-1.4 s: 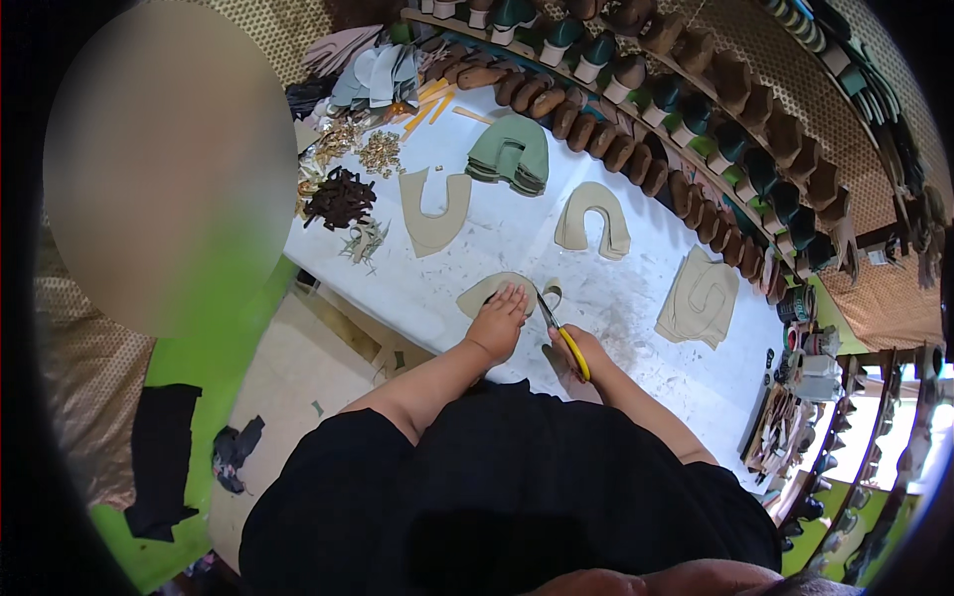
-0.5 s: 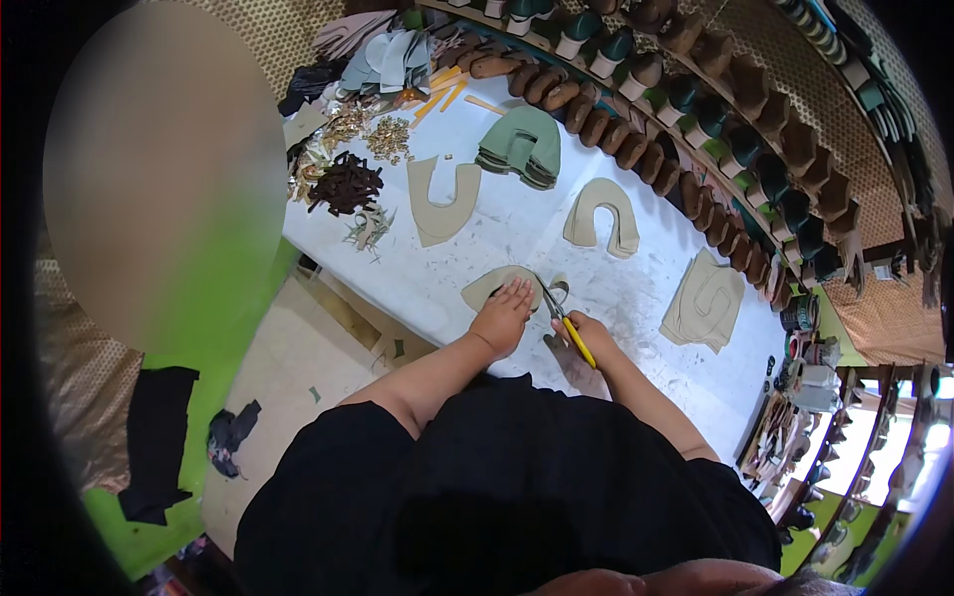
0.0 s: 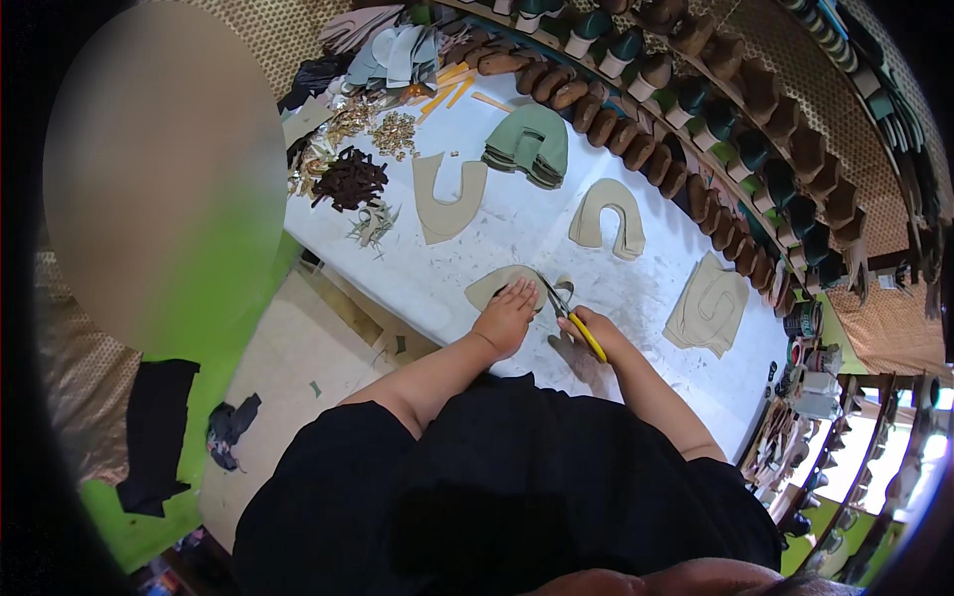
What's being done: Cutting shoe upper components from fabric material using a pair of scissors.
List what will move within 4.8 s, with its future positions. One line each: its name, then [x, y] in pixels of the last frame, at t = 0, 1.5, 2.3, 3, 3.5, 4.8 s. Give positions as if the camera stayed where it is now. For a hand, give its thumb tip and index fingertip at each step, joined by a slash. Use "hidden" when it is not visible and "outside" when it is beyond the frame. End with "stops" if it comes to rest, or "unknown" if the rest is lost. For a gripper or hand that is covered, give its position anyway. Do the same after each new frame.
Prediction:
scissors with yellow and red handles: [569, 313] [570, 332] [566, 327] [564, 324] [562, 321] [573, 358]
beige U-shaped fabric piece: [507, 279] [519, 279] [522, 279] [518, 278] [517, 278] [534, 295]
left hand: [532, 316]/[535, 292] [542, 336]/[542, 298] [530, 316]/[535, 307] [534, 313]/[535, 305] [534, 313]/[536, 305] [526, 331]/[532, 322]
right hand: [558, 322]/[570, 328] [563, 330]/[570, 351] [555, 335]/[571, 341] [553, 342]/[582, 330] [554, 333]/[580, 323] [567, 366]/[570, 372]

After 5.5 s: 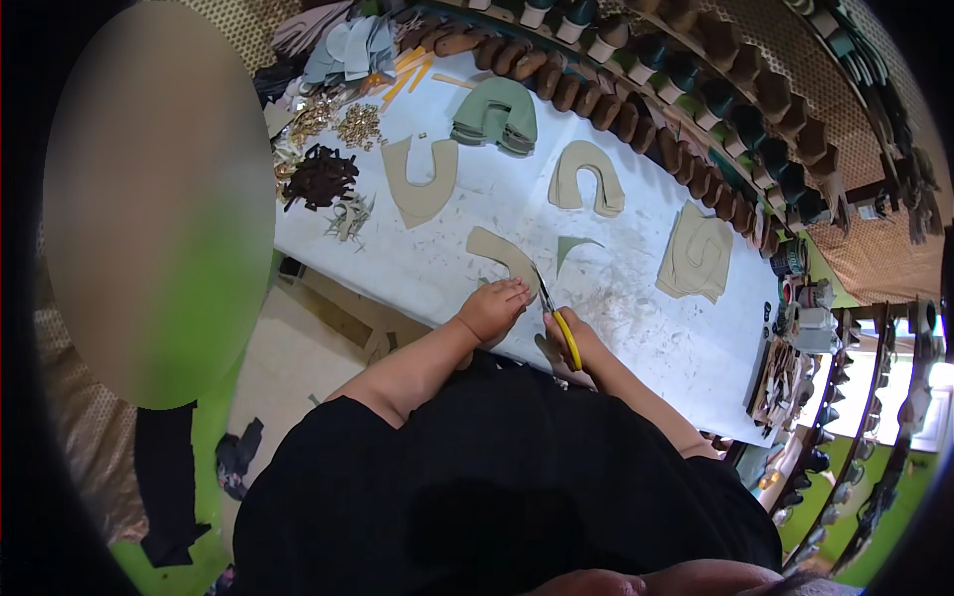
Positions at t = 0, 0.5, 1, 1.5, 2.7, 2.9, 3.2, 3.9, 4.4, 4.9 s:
scissors with yellow and red handles: [555, 313] [555, 310] [555, 314] [555, 312] [557, 308] [560, 306] [559, 307] [558, 305] [613, 307] [633, 332]
left hand: [523, 307]/[528, 295] [523, 305]/[527, 295] [524, 306]/[528, 296] [524, 307]/[527, 297] [523, 306]/[526, 299] [523, 306]/[526, 298] [523, 308]/[525, 299] [523, 308]/[525, 301] [526, 308]/[525, 300] [540, 287]/[533, 275]
right hand: [543, 317]/[553, 325] [544, 314]/[557, 323] [543, 321]/[560, 322] [545, 319]/[560, 319] [547, 315]/[567, 316] [551, 313]/[569, 316] [547, 315]/[565, 316] [548, 312]/[568, 310] [609, 319]/[625, 308] [627, 368]/[651, 343]

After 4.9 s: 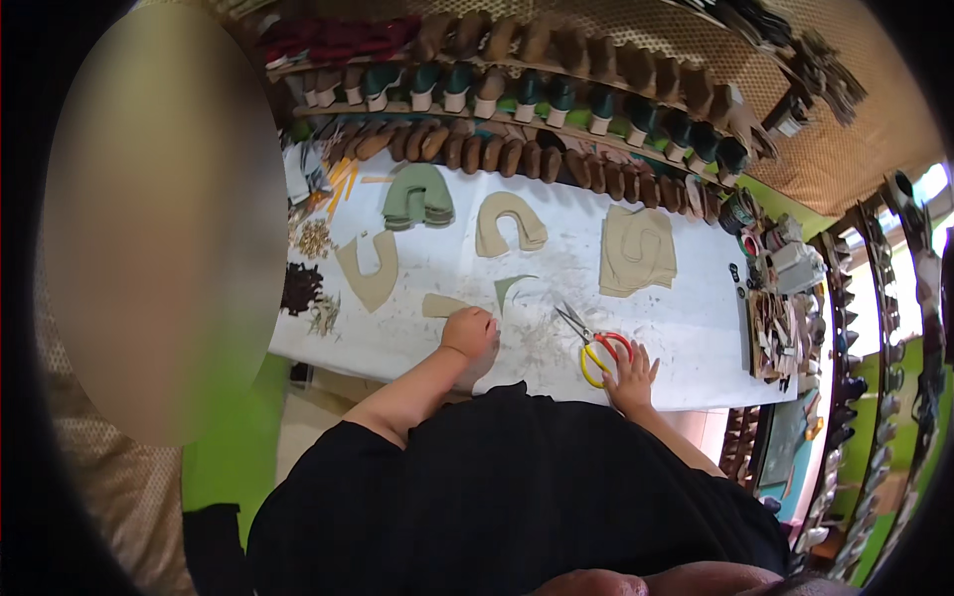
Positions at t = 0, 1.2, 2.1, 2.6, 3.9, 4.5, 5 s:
beige U-shaped fabric piece: [447, 307] [447, 307] [447, 307] [478, 330] [507, 337] [467, 331] [420, 320]
small green fabric scrap: [505, 286] [360, 304] hidden hidden hidden hidden hidden
left hand: [495, 330]/[487, 322] [350, 287]/[345, 285] [432, 347]/[438, 316] [471, 336]/[480, 324] [497, 338]/[481, 327] [443, 294]/[439, 264] [421, 317]/[426, 279]
right hand: [604, 376]/[619, 346] [613, 387]/[627, 356] [618, 374]/[635, 347] [616, 386]/[628, 349] [513, 301]/[513, 230] [486, 307]/[452, 252] [447, 316]/[408, 278]

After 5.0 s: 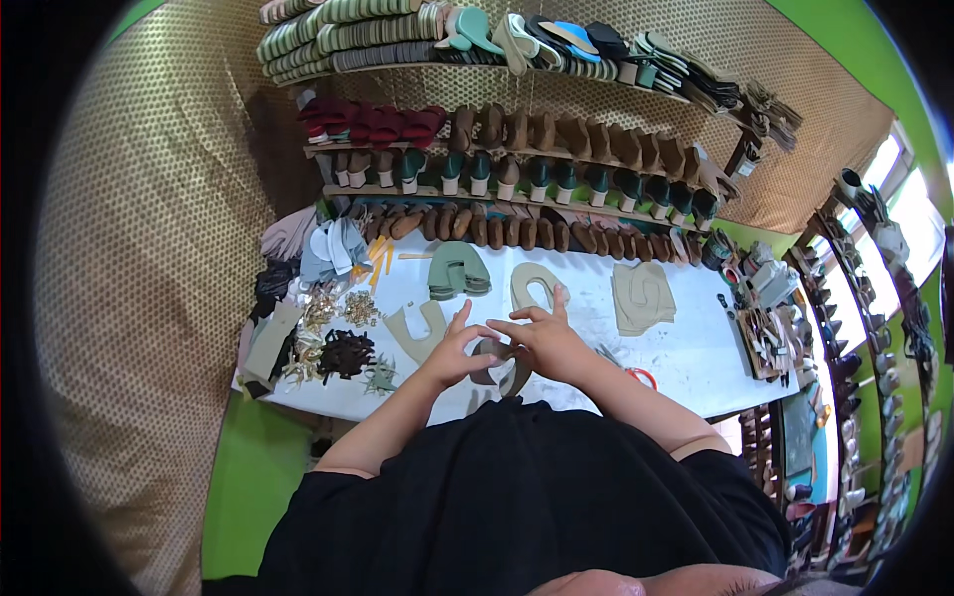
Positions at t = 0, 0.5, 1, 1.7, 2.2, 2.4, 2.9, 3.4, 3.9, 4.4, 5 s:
beige U-shaped fabric piece: [505, 356] [507, 339] [528, 287] [522, 284] [524, 282] [531, 280] [531, 278] [531, 281] [523, 285] [525, 283] [520, 276]
left hand: [495, 360]/[495, 330] [486, 342]/[483, 330] [475, 363]/[465, 334] unknown
right hand: [523, 353]/[493, 323] [523, 337]/[522, 334] [542, 294]/[542, 294] [528, 275]/[530, 264] [526, 290]/[534, 270] [557, 291]/[563, 291] [551, 296]/[556, 296] [548, 286]/[556, 282] [529, 278]/[531, 275] [533, 289]/[547, 277] [527, 280]/[528, 277]

